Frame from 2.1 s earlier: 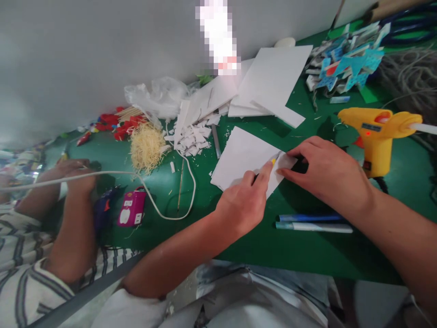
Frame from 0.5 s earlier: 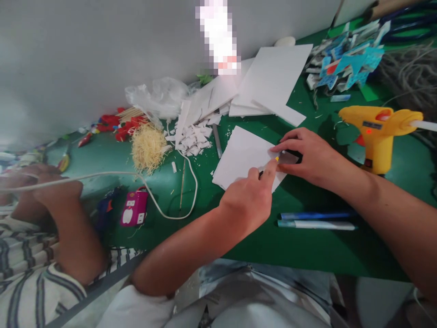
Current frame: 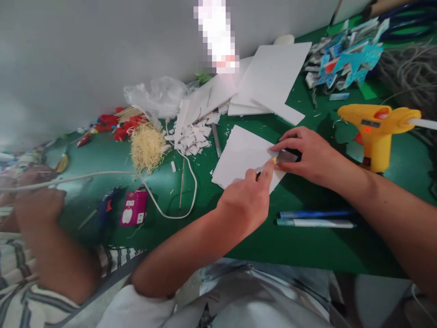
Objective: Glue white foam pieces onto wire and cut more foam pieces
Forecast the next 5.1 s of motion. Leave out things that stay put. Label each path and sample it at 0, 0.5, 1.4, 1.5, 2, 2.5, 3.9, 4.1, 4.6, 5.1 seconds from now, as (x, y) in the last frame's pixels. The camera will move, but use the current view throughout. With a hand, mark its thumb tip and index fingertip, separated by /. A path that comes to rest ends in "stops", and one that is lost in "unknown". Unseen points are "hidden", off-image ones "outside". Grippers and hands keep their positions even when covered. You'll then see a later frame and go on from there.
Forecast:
yellow utility knife: (268, 168) (260, 179) (231, 218) (230, 219) (210, 236) (196, 166) (185, 171) stops
white foam sheet: (246, 159) (246, 159) (246, 159) (246, 159) (246, 159) (246, 159) (255, 182) (255, 180) (260, 180) (253, 172)
long white foam strip: hidden hidden hidden hidden (268, 184) (268, 184) (280, 193) (282, 188) (290, 188) (335, 198)
left hand: (258, 189)/(268, 162) (249, 200)/(260, 175) (215, 239)/(231, 212) (213, 242)/(229, 216) (203, 251)/(214, 223) (198, 176)/(195, 157) (234, 178)/(228, 152) (236, 200)/(237, 160) (234, 206)/(251, 182) (226, 190)/(242, 171)
right hand: (274, 163)/(266, 151) (272, 164)/(266, 151) (272, 164)/(269, 152) (272, 164)/(268, 152) (273, 164)/(268, 150) (279, 164)/(284, 152) (287, 165)/(279, 137) (294, 158)/(285, 134) (303, 134)/(294, 129) (302, 136)/(309, 135)

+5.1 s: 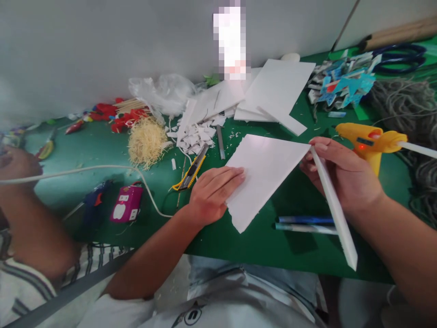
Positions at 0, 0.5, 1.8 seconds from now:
white foam sheet: (259, 176) (240, 152) (272, 95)
long white foam strip: (335, 205) (298, 195) (263, 173)
left hand: (231, 191)/(250, 174) (210, 174)/(233, 157) (235, 181)/(242, 169)
right hand: (309, 147)/(313, 147) (303, 146)/(303, 144) (291, 157)/(289, 154)

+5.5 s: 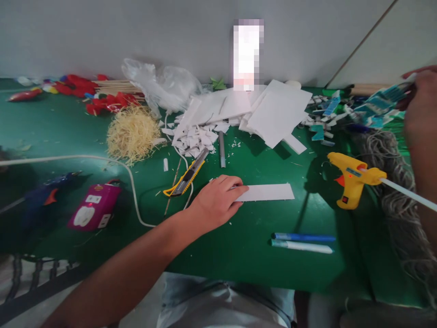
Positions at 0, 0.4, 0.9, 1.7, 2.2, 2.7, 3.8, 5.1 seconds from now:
long white foam strip: (263, 192) (263, 192) (262, 191) (259, 192) (265, 186) (267, 184) (266, 186) (261, 195)
left hand: (238, 199)/(246, 190) (238, 200)/(246, 191) (237, 199)/(246, 190) (225, 183)/(227, 175) (241, 196)/(240, 179) (247, 191)/(249, 182) (242, 191)/(247, 180) (227, 190)/(229, 178)

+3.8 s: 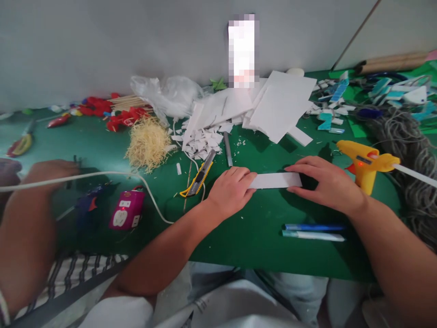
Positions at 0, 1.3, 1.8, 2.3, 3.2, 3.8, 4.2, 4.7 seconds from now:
yellow utility knife: (201, 175) (201, 175) (207, 169) (217, 173) (234, 182) (239, 187) stops
long white foam strip: (273, 180) (268, 189) (268, 189) (268, 189) (264, 186) (261, 184) stops
left hand: (251, 187)/(254, 176) (236, 187)/(237, 175) (203, 179)/(202, 172) (214, 181)/(217, 157) (231, 195)/(236, 171) (232, 206)/(239, 181) (235, 207)/(241, 183) (235, 211)/(241, 185)
right hand: (289, 184)/(283, 171) (284, 193)/(279, 178) (281, 195)/(276, 180) (280, 193)/(278, 178) (263, 190)/(260, 175) (263, 188)/(258, 179) (262, 187)/(258, 180) (260, 188)/(252, 179)

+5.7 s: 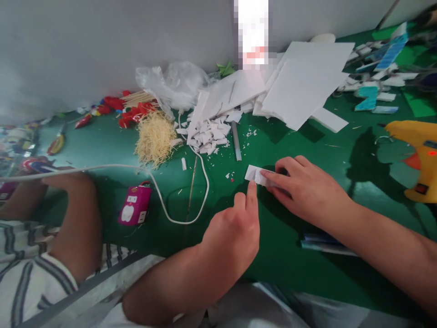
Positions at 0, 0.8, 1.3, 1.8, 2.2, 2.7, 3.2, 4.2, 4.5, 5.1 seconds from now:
yellow utility knife: (251, 190) (244, 200) (215, 163) (216, 163) (216, 163) (216, 163) (216, 163) (216, 163) (216, 163) (217, 167)
long white foam strip: (275, 179) (274, 180) (279, 175) (279, 178) (282, 180) (282, 182) (281, 180) (310, 176) (319, 172) (305, 175)
left hand: (241, 220)/(250, 184) (234, 227)/(245, 199) (209, 188)/(215, 162) (258, 174)/(253, 167) (264, 183)/(255, 181) (260, 175)/(251, 170) (263, 175)/(255, 169) (255, 178)/(256, 164) (241, 188)/(256, 169) (217, 179)/(213, 170)
right hand: (270, 182)/(261, 175) (271, 184)/(262, 177) (281, 179)/(270, 160) (280, 182)/(270, 164) (283, 184)/(269, 167) (282, 187)/(266, 169) (283, 187)/(268, 170) (285, 181)/(274, 165) (289, 177)/(279, 162) (294, 178)/(290, 169)

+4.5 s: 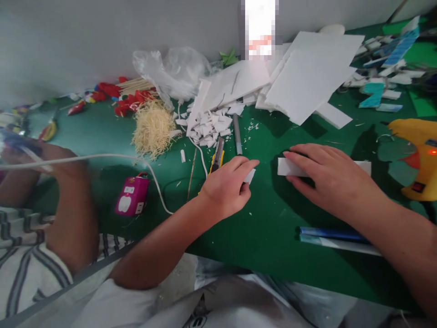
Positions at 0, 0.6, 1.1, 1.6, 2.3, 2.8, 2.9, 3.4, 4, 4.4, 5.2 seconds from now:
yellow utility knife: (217, 159) (219, 160) (238, 173) (260, 183) (265, 184) (269, 182) (270, 182) (271, 181) (267, 188) (263, 194) (258, 218)
long white foam strip: (321, 168) (307, 170) (297, 174) (292, 175) stops
left hand: (241, 182)/(257, 163) (217, 172)/(212, 163) (230, 188)/(239, 157) (256, 203)/(267, 177) (254, 208)/(267, 177) (260, 209)/(271, 174) (260, 208)/(272, 174) (262, 207)/(270, 174) (255, 219)/(271, 182) (247, 225)/(263, 195) (263, 168)/(255, 168)
right hand: (290, 173)/(281, 156) (295, 173)/(291, 164) (289, 177)/(285, 169) (292, 178)/(283, 170) (290, 177)/(281, 169) (289, 176)/(280, 168) (289, 176)/(280, 168) (285, 176)/(282, 170) (285, 175)/(282, 169) (286, 175)/(282, 170) (288, 180)/(278, 160)

